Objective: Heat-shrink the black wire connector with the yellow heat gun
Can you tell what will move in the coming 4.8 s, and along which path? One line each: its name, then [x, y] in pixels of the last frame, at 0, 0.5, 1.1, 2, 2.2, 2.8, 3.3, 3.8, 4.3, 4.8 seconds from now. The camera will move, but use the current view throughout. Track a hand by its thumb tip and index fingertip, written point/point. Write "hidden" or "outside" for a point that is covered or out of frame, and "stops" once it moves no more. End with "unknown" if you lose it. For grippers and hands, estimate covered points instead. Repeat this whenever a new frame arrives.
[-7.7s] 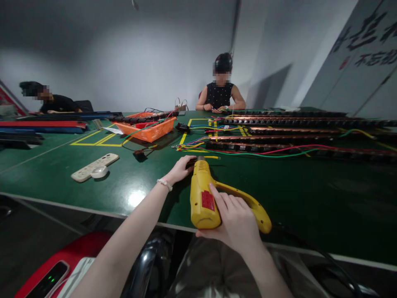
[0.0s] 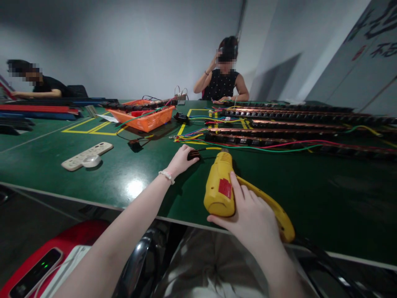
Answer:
yellow heat gun: [227, 189] [205, 190] [223, 188] [236, 188] [236, 188] [236, 188] [233, 186] [231, 186] [208, 187] [207, 188]
left hand: [198, 159]/[196, 152] [195, 158]/[197, 150] [195, 157]/[195, 146] [191, 153]/[195, 147] [193, 154]/[197, 147] [133, 140]/[137, 136] [83, 143]/[88, 142] [199, 155]/[199, 147] [198, 156]/[199, 148] [195, 156]/[197, 148]
right hand: [208, 214]/[233, 172] [186, 219]/[208, 177] [209, 220]/[227, 176] [221, 214]/[241, 176] [221, 214]/[241, 177] [223, 211]/[241, 177] [222, 209]/[239, 174] [220, 206]/[237, 176] [194, 218]/[213, 178] [195, 222]/[211, 178]

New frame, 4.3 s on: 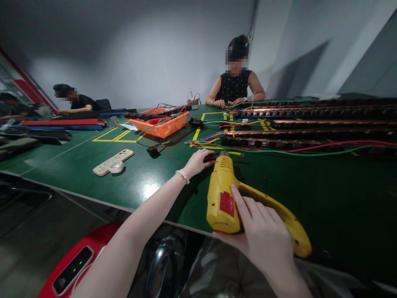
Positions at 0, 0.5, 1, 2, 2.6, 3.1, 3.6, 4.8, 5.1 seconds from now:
yellow heat gun: [230, 197] [228, 198] [266, 199] [225, 196] [226, 197] [227, 199] [227, 199] [261, 195] [250, 194]
right hand: [216, 230]/[235, 187] [217, 234]/[232, 187] [253, 229]/[268, 190] [205, 223]/[226, 187] [205, 231]/[226, 187] outside/[313, 259] unknown

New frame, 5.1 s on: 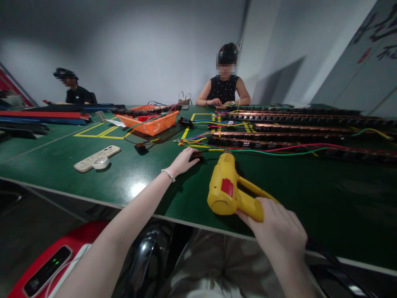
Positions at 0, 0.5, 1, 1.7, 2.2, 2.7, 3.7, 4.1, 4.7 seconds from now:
yellow heat gun: [230, 187] [205, 190] [221, 190] [219, 191] [200, 192] [215, 192] [206, 193] [194, 196] [208, 196]
right hand: [239, 208]/[258, 204] [212, 212]/[229, 203] [230, 211]/[248, 203] [230, 214]/[245, 206] [211, 214]/[224, 204] [228, 215]/[240, 205] [216, 215]/[230, 206] [207, 219]/[219, 206] [221, 218]/[233, 207]

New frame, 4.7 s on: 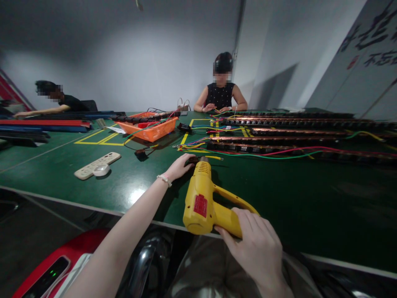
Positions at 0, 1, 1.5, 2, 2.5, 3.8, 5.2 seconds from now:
yellow heat gun: [207, 201] [209, 197] [203, 200] [226, 202] [224, 198] [227, 193] [247, 205]
black connector with yellow wire: [192, 161] [193, 160] [191, 160] [193, 161] [193, 161] [190, 162] [170, 154]
black connector with green wire: [141, 155] [141, 155] [141, 155] [141, 155] [141, 155] [141, 155] [158, 143]
left hand: [193, 165]/[197, 157] [195, 165]/[196, 154] [192, 164]/[195, 155] [194, 164]/[195, 157] [196, 167]/[195, 157] [195, 169]/[191, 160] [165, 144]/[160, 139]
right hand: [221, 223]/[233, 211] [220, 219]/[233, 209] [216, 222]/[229, 209] [240, 224]/[254, 211] [237, 221]/[252, 211] [241, 215]/[257, 205] [272, 222]/[279, 212]

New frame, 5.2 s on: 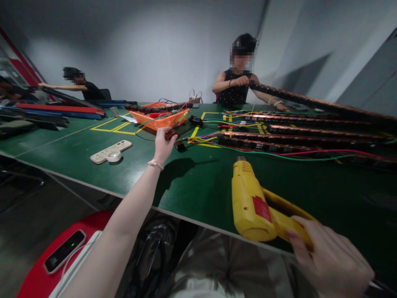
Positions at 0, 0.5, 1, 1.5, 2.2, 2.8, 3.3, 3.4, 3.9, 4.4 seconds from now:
yellow heat gun: [259, 205] [260, 205] [220, 207] [221, 208] [217, 202] [220, 204] [261, 199] [261, 200] [229, 197] [222, 200]
black connector with green wire: [169, 134] [204, 157] [200, 159] [199, 160] [198, 157] [198, 157] [203, 157] stops
left hand: [176, 135]/[171, 130] [209, 163]/[211, 153] [206, 165]/[212, 154] [205, 165]/[211, 154] [205, 164]/[210, 154] [205, 164]/[209, 153] [207, 163]/[210, 152] [206, 163]/[209, 149] [207, 163]/[206, 145] [206, 164]/[206, 154]
right hand: [287, 226]/[295, 217] [295, 225]/[295, 218] [254, 218]/[250, 214] [253, 218]/[248, 213] [196, 236]/[216, 183] [202, 247]/[218, 186] [244, 227]/[266, 184] [243, 225]/[266, 184] [206, 229]/[231, 184] [200, 237]/[224, 185]

